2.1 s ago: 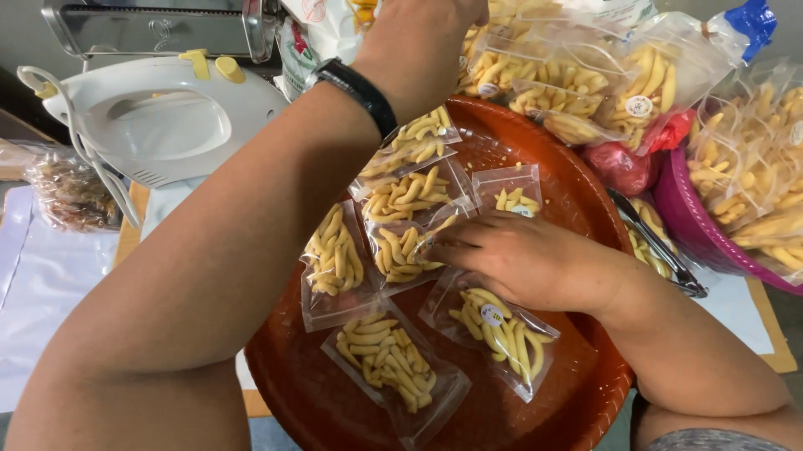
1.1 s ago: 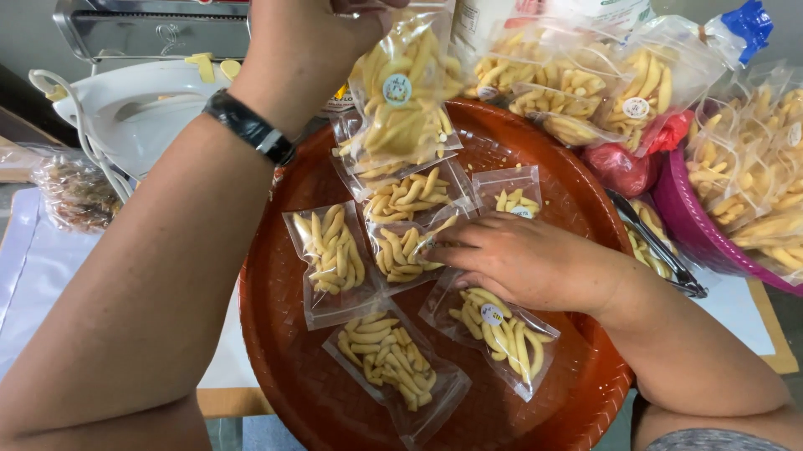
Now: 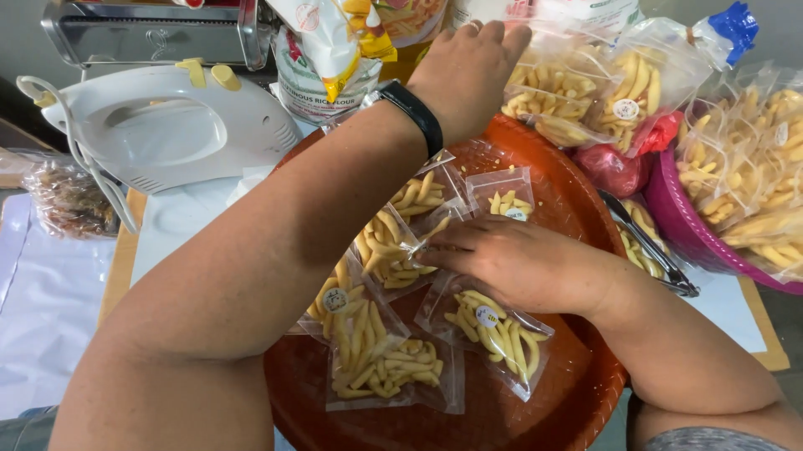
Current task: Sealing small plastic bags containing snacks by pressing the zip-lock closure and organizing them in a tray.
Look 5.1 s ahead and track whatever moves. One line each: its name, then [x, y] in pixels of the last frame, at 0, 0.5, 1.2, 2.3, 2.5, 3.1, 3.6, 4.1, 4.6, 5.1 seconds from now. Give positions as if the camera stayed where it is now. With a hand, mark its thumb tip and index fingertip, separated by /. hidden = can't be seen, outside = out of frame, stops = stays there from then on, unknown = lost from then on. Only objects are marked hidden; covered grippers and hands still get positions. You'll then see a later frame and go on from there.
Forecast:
clear bag of yellow snack sticks: [630, 91] [630, 91] [594, 85] [443, 224] [446, 226] [455, 232] [462, 242] [465, 247] [470, 246] [460, 265]
left hand: [481, 83]/[516, 40] [556, 134]/[571, 64] [485, 57]/[558, 39] [439, 208]/[426, 164] [452, 225]/[442, 204] [457, 226]/[448, 213] [468, 250]/[460, 236] [466, 250]/[461, 241] [466, 248]/[457, 239] [454, 250]/[453, 251]
right hand: [452, 279]/[415, 259] [463, 272]/[415, 262] [454, 277]/[416, 261] [495, 221]/[499, 201] [484, 224]/[491, 202] [493, 221]/[509, 211] [490, 231]/[491, 227] [483, 247]/[483, 237] [486, 241]/[488, 237] [470, 257]/[481, 251]

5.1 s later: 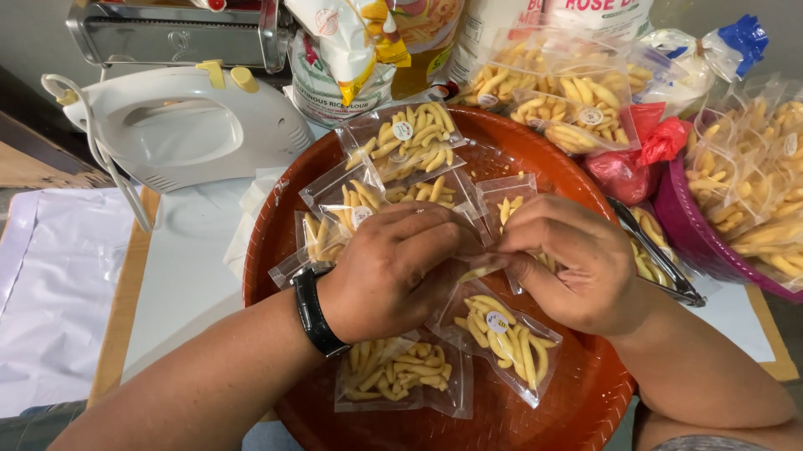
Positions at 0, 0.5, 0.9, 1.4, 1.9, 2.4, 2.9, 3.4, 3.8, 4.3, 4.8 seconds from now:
clear bag of yellow snack sticks: [479, 266] [475, 260] [462, 269] [477, 219] [486, 187] stops
clear bag of yellow snack sticks: [590, 101] [590, 101] [590, 101] [590, 101] [590, 101] [585, 100] [545, 157] [470, 230] [474, 231] stops
left hand: [473, 251]/[472, 252] [480, 255]/[466, 242] [462, 232]/[449, 238] [485, 278]/[468, 204] [471, 235]/[417, 122] [466, 227]/[462, 157] [467, 211]/[448, 134] [460, 209]/[455, 197] [471, 230]/[457, 216] [476, 239]/[465, 219] [471, 233]/[457, 224]
right hand: [487, 259]/[498, 253] [492, 253]/[499, 241] [501, 242]/[503, 236] [526, 205]/[531, 192] [672, 97]/[706, 31] [610, 104]/[594, 84] [620, 126]/[624, 140] [508, 219]/[523, 167] [509, 206]/[501, 200] [510, 206]/[509, 205] [513, 200]/[506, 201]

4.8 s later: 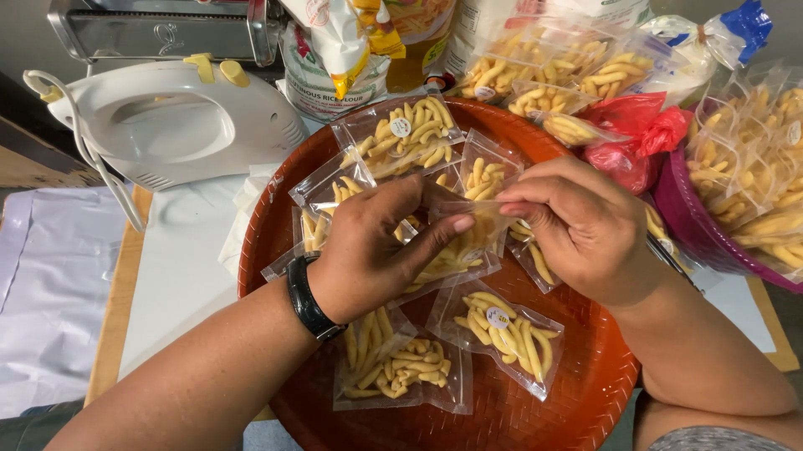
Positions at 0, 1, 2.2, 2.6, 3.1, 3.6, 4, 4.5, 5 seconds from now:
clear bag of yellow snack sticks: [472, 232] [474, 244] [474, 242] [481, 262] [478, 247] [475, 236] [514, 196] [507, 284] [512, 272]
left hand: [468, 229]/[453, 219] [481, 237]/[456, 233] [475, 233]/[455, 231] [484, 258]/[474, 250] [472, 239]/[455, 239] [484, 253]/[458, 220] [404, 154]/[405, 161] [449, 204]/[440, 173] [449, 209]/[439, 178]
right hand: [511, 194]/[504, 195] [497, 221]/[494, 221] [500, 234]/[500, 221] [496, 253]/[505, 251] [502, 240]/[502, 225] [524, 203]/[529, 196] [585, 151]/[577, 149] [472, 270]/[433, 220] [609, 210]/[564, 150]

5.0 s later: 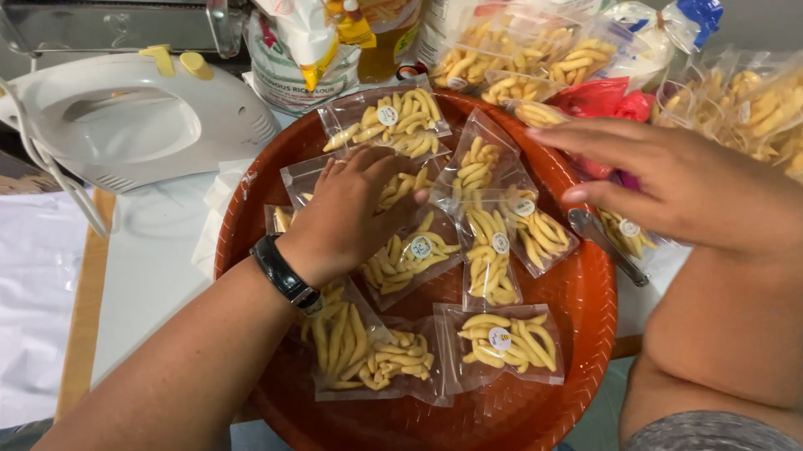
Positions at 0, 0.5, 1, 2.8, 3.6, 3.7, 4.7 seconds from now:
clear bag of yellow snack sticks: [624, 225] [624, 225] [619, 220] [656, 236] [438, 191] [440, 190] [388, 173]
clear bag of yellow snack sticks: [581, 60] [581, 60] [581, 60] [581, 60] [581, 60] [581, 60] [564, 76]
metal tongs: [609, 247] [610, 249] [612, 263] stops
left hand: [425, 197]/[414, 168] [406, 157]/[403, 147] [384, 143]/[388, 129] [419, 179]/[422, 150] [440, 235]/[434, 173] [442, 242]/[439, 178] [390, 148]/[361, 89]
right hand: [579, 192]/[534, 135] [616, 273]/[625, 258] [667, 280]/[638, 235] [699, 214]/[693, 190] [489, 158]/[490, 153] [492, 155]/[494, 149] [639, 70]/[646, 77]

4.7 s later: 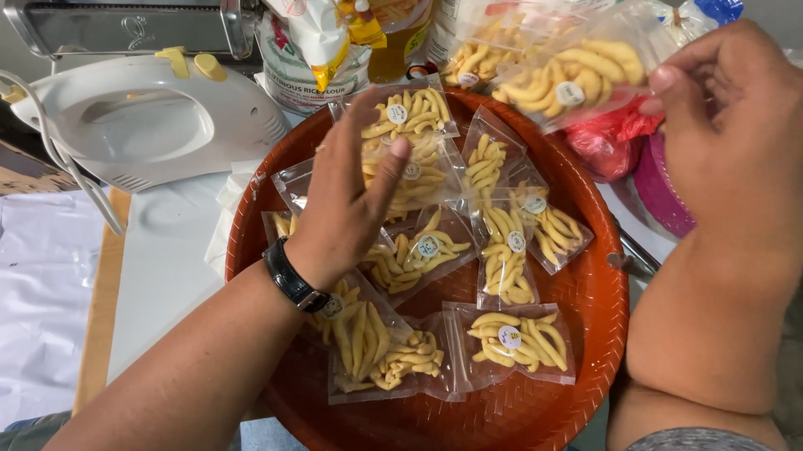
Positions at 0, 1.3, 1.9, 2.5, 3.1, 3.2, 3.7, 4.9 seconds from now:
clear bag of yellow snack sticks: [580, 78] [453, 275] [453, 275] [453, 275] [453, 275] [453, 275] [453, 275] hidden
clear bag of yellow snack sticks: hidden [540, 236] [554, 296] stops
bunch of clear snack bags: [477, 60] [477, 60] [477, 60] [490, 67] [495, 92] [480, 174] [464, 374] [464, 374]
clear bag of yellow snack sticks: hidden [551, 89] [551, 89] [551, 89] [551, 89] [551, 89] [545, 71] [499, 223]
left hand: [405, 151]/[376, 91] [390, 144]/[400, 117] [390, 144]/[403, 120] [388, 142]/[400, 118] [320, 119]/[324, 78] [316, 115]/[342, 83] [452, 234]/[451, 165] [462, 249]/[480, 212]
right hand: [657, 70]/[664, 78] [565, 141]/[548, 144] [523, 83]/[516, 45] [509, 51]/[511, 46] [576, 53]/[598, 44] [542, 134]/[548, 119] [585, 50]/[560, 4] [528, 221]/[508, 144]

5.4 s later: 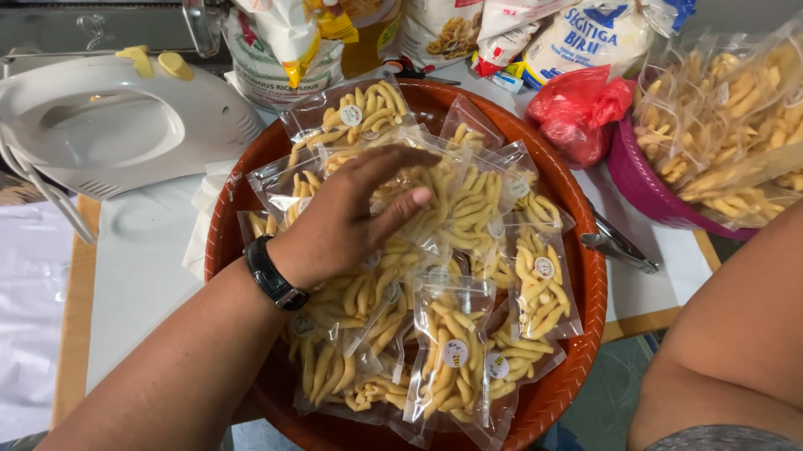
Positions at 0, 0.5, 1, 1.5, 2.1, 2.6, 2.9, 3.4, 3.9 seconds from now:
clear bag of yellow snack sticks: hidden hidden [477, 233] [471, 281] [489, 320] [492, 340] [500, 357] [493, 394] [504, 387]
left hand: [427, 199]/[436, 163] [366, 139]/[375, 95] [463, 291]/[455, 195] [480, 283]/[476, 261] [490, 314]/[489, 303] [488, 323]/[494, 319] [497, 349]/[500, 333] [458, 400]/[475, 393] [494, 412]/[486, 396]

